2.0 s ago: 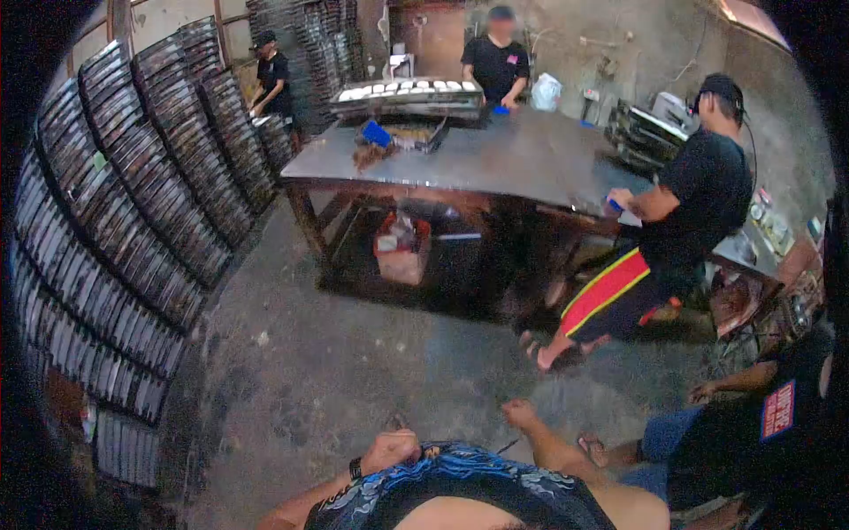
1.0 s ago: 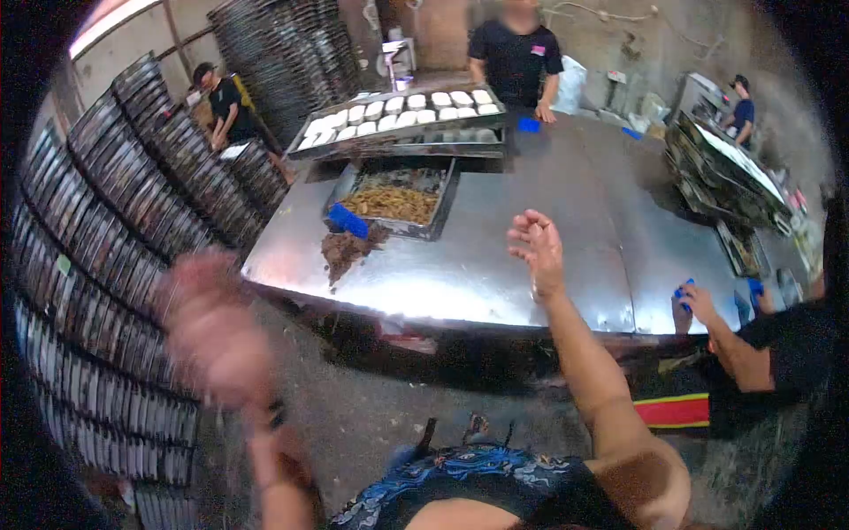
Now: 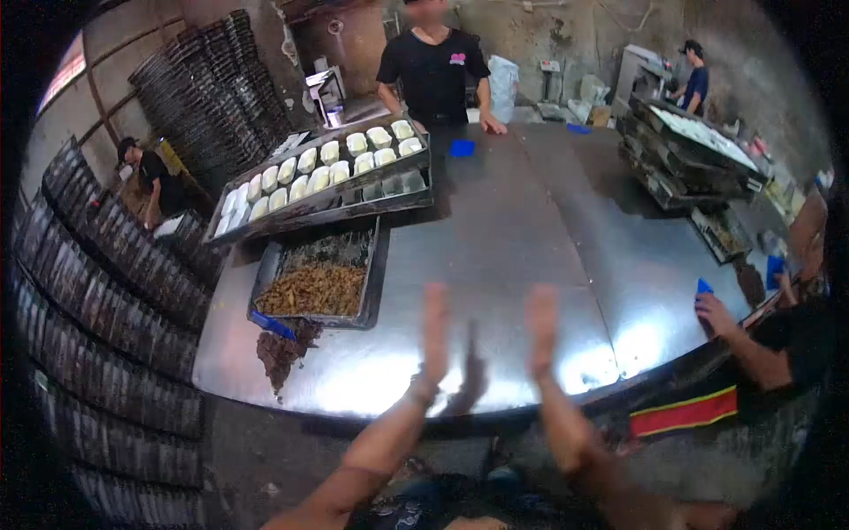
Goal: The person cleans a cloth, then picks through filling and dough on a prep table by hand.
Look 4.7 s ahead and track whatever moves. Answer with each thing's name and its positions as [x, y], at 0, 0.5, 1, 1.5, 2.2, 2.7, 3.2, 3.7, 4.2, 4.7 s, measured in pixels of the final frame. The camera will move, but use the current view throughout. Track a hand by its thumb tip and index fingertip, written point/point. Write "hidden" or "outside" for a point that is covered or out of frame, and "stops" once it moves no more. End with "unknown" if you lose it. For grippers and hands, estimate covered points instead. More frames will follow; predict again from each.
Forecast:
blue plastic dough scraper: [273, 325] [273, 325] [273, 325] [273, 325] [273, 325] [273, 325] [257, 322] [236, 344] [221, 319] [229, 325]
left hand: [423, 315]/[426, 295] [412, 327]/[413, 293] [313, 394]/[311, 381] [146, 522]/[147, 510] [295, 366]/[301, 362] [371, 496]/[379, 502] [381, 527]/[385, 529] [325, 520]/[332, 521] outside [328, 526]/[333, 526]
right hand: [540, 324]/[549, 294] [546, 305]/[553, 282] [416, 343]/[423, 359] [167, 369]/[180, 387] [402, 341]/[401, 333] [343, 346]/[338, 336] [263, 328]/[264, 317] [239, 354]/[240, 341] [227, 334]/[230, 321] [229, 328]/[233, 316]

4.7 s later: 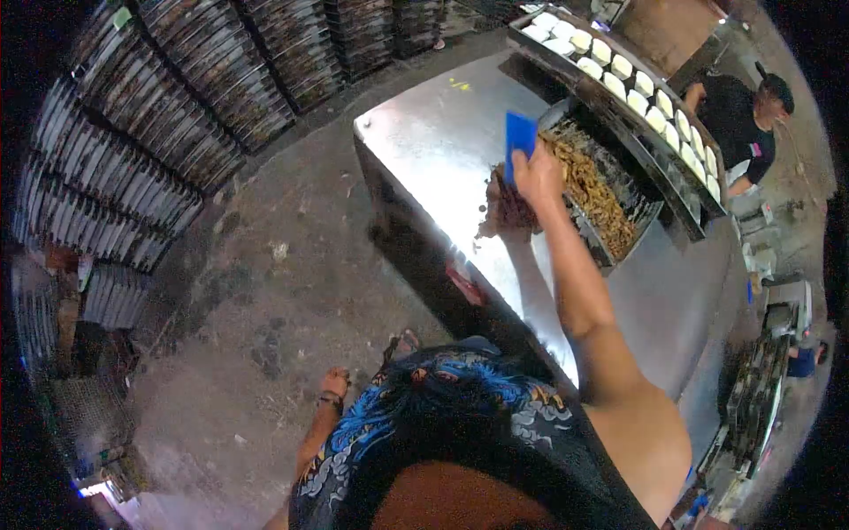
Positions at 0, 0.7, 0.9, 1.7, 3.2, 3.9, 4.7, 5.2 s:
blue plastic dough scraper: [519, 143] [520, 160] [599, 150] [558, 199] [602, 280] [566, 276] stops
left hand: [343, 368]/[346, 368] [342, 368]/[342, 374] [340, 365]/[340, 373] [391, 343]/[389, 348] [476, 212]/[457, 192] [508, 219]/[490, 198] [512, 210]/[497, 192] [501, 214]/[490, 198]
right hand: [520, 148]/[533, 142] [525, 170]/[538, 158] [593, 159]/[602, 150] [576, 204]/[580, 185] [620, 278]/[628, 264] [566, 171]/[571, 164] [639, 182]/[643, 182] [581, 156]/[576, 148]

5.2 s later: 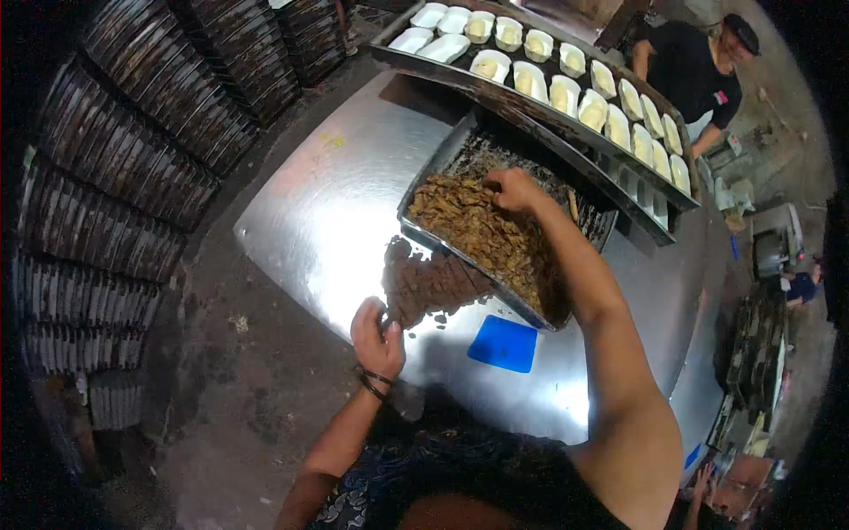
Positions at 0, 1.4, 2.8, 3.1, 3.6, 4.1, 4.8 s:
left hand: [394, 324]/[380, 304] [400, 325]/[384, 300] [377, 326]/[373, 303] [291, 283]/[290, 270] [290, 259]/[290, 250] [310, 270]/[302, 249] [381, 312]/[360, 293]
right hand: [499, 192]/[492, 181] [537, 193]/[535, 177] [481, 191]/[474, 171] [492, 167]/[496, 157] [528, 195]/[530, 179] [599, 275]/[603, 262] [574, 249]/[576, 241]

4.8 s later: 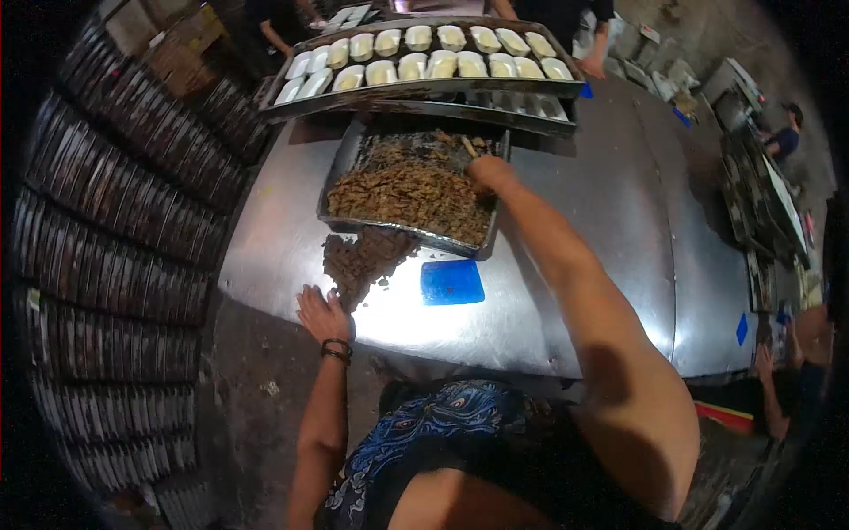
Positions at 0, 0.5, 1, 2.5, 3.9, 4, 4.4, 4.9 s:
left hand: [331, 294]/[313, 287] [296, 274]/[293, 271] [270, 252]/[264, 241] [341, 449]/[341, 453] [339, 395]/[342, 400] [344, 398]/[349, 404] [340, 418]/[339, 425] [339, 395]/[343, 403]
right hand: [477, 179]/[477, 172] [466, 177]/[464, 168] [417, 130]/[419, 122] [401, 138]/[401, 130] [427, 181]/[423, 174] [428, 178]/[424, 173] [438, 193]/[429, 178] [426, 176]/[429, 164]

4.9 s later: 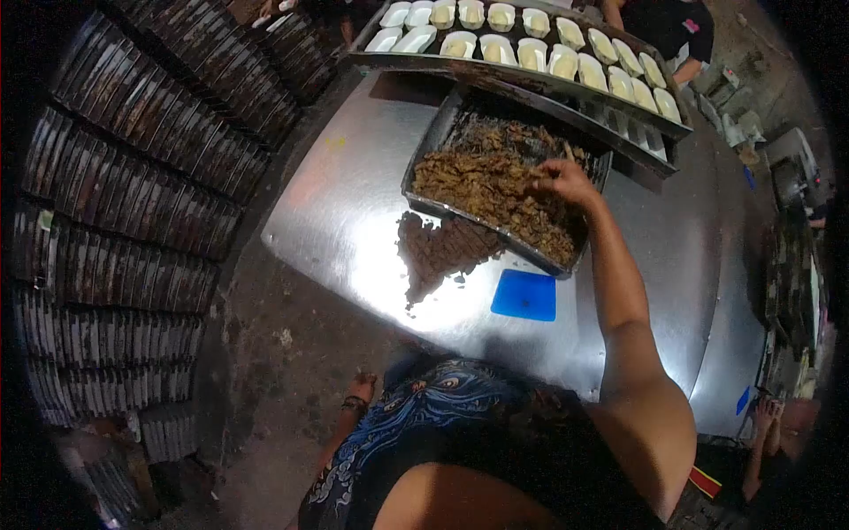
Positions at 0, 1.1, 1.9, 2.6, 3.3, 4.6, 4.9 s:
left hand: [370, 374]/[371, 381] [321, 333]/[322, 340] [360, 407]/[360, 407] [299, 305]/[301, 310] [355, 374]/[362, 378] [334, 331]/[323, 332] [330, 278]/[313, 269]
right hand: [535, 182]/[538, 168] [509, 157]/[508, 146] [457, 159]/[459, 154] [459, 157]/[464, 150] [488, 169]/[490, 164] [509, 173]/[508, 166] [513, 180]/[514, 170]

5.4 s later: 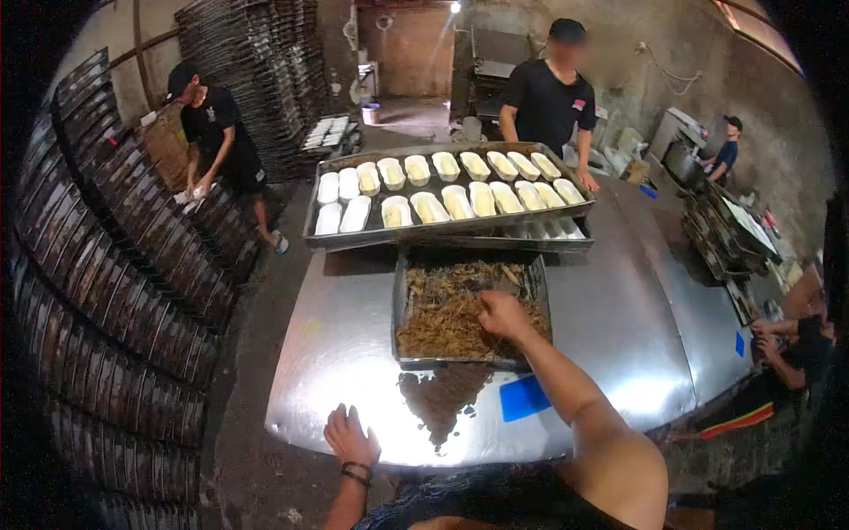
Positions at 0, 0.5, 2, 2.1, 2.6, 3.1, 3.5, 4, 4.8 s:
left hand: [370, 431]/[353, 412] [366, 428]/[349, 404] [377, 417]/[353, 400] [377, 417]/[353, 400] [383, 426]/[364, 402] [393, 432]/[376, 408] [400, 424]/[377, 405] [397, 421]/[376, 404] [400, 430]/[379, 409]
right hand: [485, 315]/[486, 308] [487, 316]/[487, 306] [455, 315]/[441, 302] [455, 315]/[441, 304] [471, 295]/[472, 294] [461, 308]/[460, 298] [481, 291]/[482, 287] [496, 279]/[490, 269] [467, 322]/[458, 305]

